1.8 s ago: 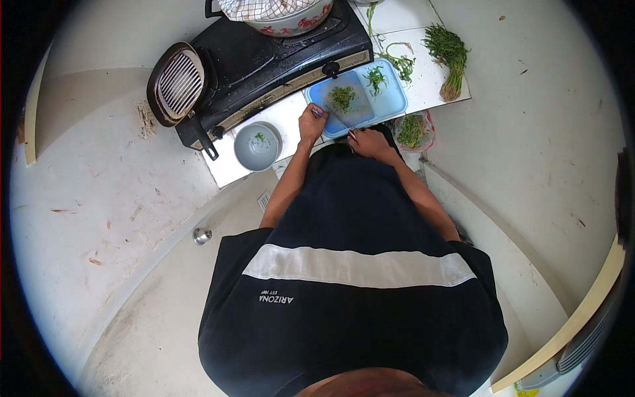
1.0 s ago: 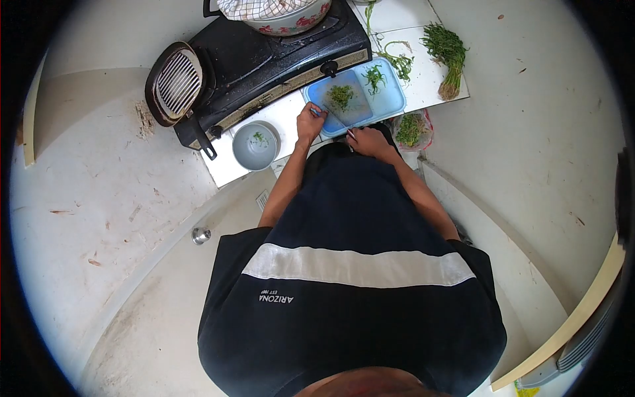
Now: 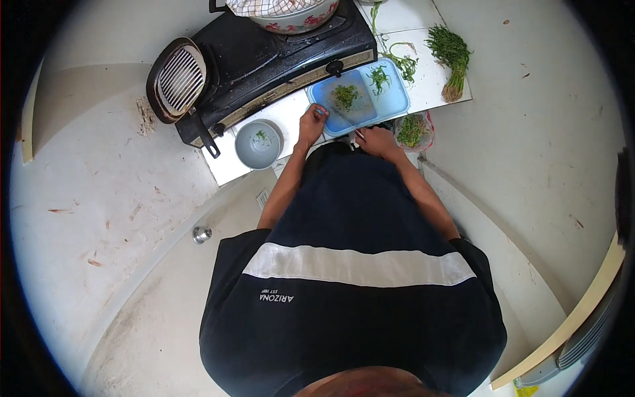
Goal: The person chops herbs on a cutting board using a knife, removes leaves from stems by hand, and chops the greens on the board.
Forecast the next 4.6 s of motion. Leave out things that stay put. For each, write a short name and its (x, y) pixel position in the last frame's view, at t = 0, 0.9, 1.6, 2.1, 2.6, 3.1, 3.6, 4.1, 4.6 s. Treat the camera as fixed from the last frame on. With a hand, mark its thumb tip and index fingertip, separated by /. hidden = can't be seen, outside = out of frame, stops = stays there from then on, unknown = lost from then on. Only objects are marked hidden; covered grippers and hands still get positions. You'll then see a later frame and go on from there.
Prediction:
red-handled kitchen knife: (349, 123) (354, 118) (363, 115) (368, 116) (353, 111) (381, 112) (412, 125) (409, 125) (415, 84)
small green herb sprig: hidden hidden hidden hidden hidden hidden hidden (370, 83) (384, 88)
left hand: (328, 114)/(323, 112) (331, 115)/(334, 104) (347, 126)/(357, 106) (336, 113)/(336, 90) (323, 118)/(320, 102) (349, 95)/(349, 92) (387, 84)/(381, 77) (375, 82)/(375, 79) (385, 86)/(385, 83)
right hand: (357, 138)/(366, 137) (360, 132)/(369, 130) (371, 131)/(376, 128) (376, 131)/(384, 128) (364, 123)/(369, 118) (387, 128)/(390, 129) (412, 135)/(412, 140) (408, 134)/(409, 138) (403, 98)/(404, 102)

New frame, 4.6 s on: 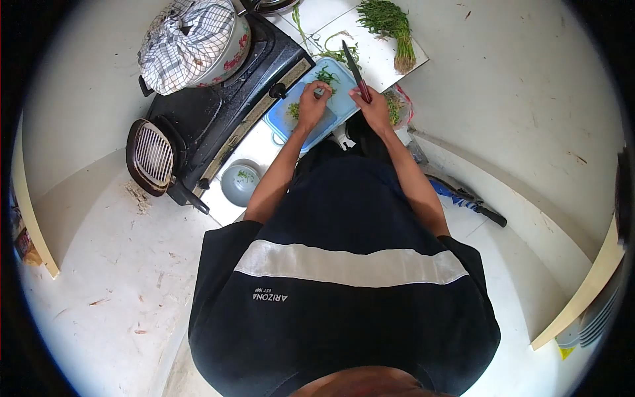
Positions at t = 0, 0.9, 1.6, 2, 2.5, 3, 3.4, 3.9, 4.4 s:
red-handled kitchen knife: (357, 74) (358, 61) (332, 66) (332, 65) (329, 68) (328, 68) (331, 67) (326, 80) (324, 77)
left hand: (328, 89)/(327, 86) (322, 86)/(323, 86) (327, 92)/(327, 90) (324, 95)/(323, 92) (318, 88)/(319, 85) (320, 92)/(319, 88) (316, 97)/(313, 86) (322, 100)/(318, 85) (318, 99)/(314, 92)
right hand: (350, 93)/(354, 96) (348, 84)/(350, 86) (330, 89)/(331, 86) (329, 89)/(331, 88) (326, 93)/(328, 91) (325, 91)/(327, 89) (329, 90)/(331, 89) (327, 98)/(327, 93) (322, 97)/(325, 94)

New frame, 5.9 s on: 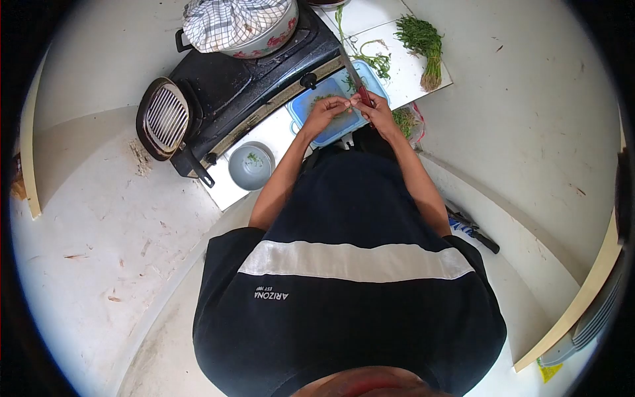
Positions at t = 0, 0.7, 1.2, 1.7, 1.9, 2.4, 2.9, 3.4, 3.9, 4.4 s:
red-handled kitchen knife: (357, 80) (347, 82) (347, 81) (340, 90) (337, 98) (354, 120) (334, 132) stops
small green herb sprig: (350, 103) (336, 105) (343, 107) (340, 118) (336, 121) (316, 129) stops
left hand: (348, 105)/(353, 105) (329, 104)/(330, 102) (340, 110)/(344, 108) (340, 124)/(343, 121) (332, 128)/(335, 123) (315, 130)/(312, 128) (315, 132)/(313, 131) (315, 130)/(312, 133) (315, 128)/(310, 126) (315, 127)/(312, 127)
right hand: (351, 103)/(351, 99) (347, 103)/(349, 101) (345, 107)/(345, 105) (342, 114)/(342, 111) (341, 119)/(341, 116) (361, 134)/(362, 131) (349, 142)/(354, 134) stops

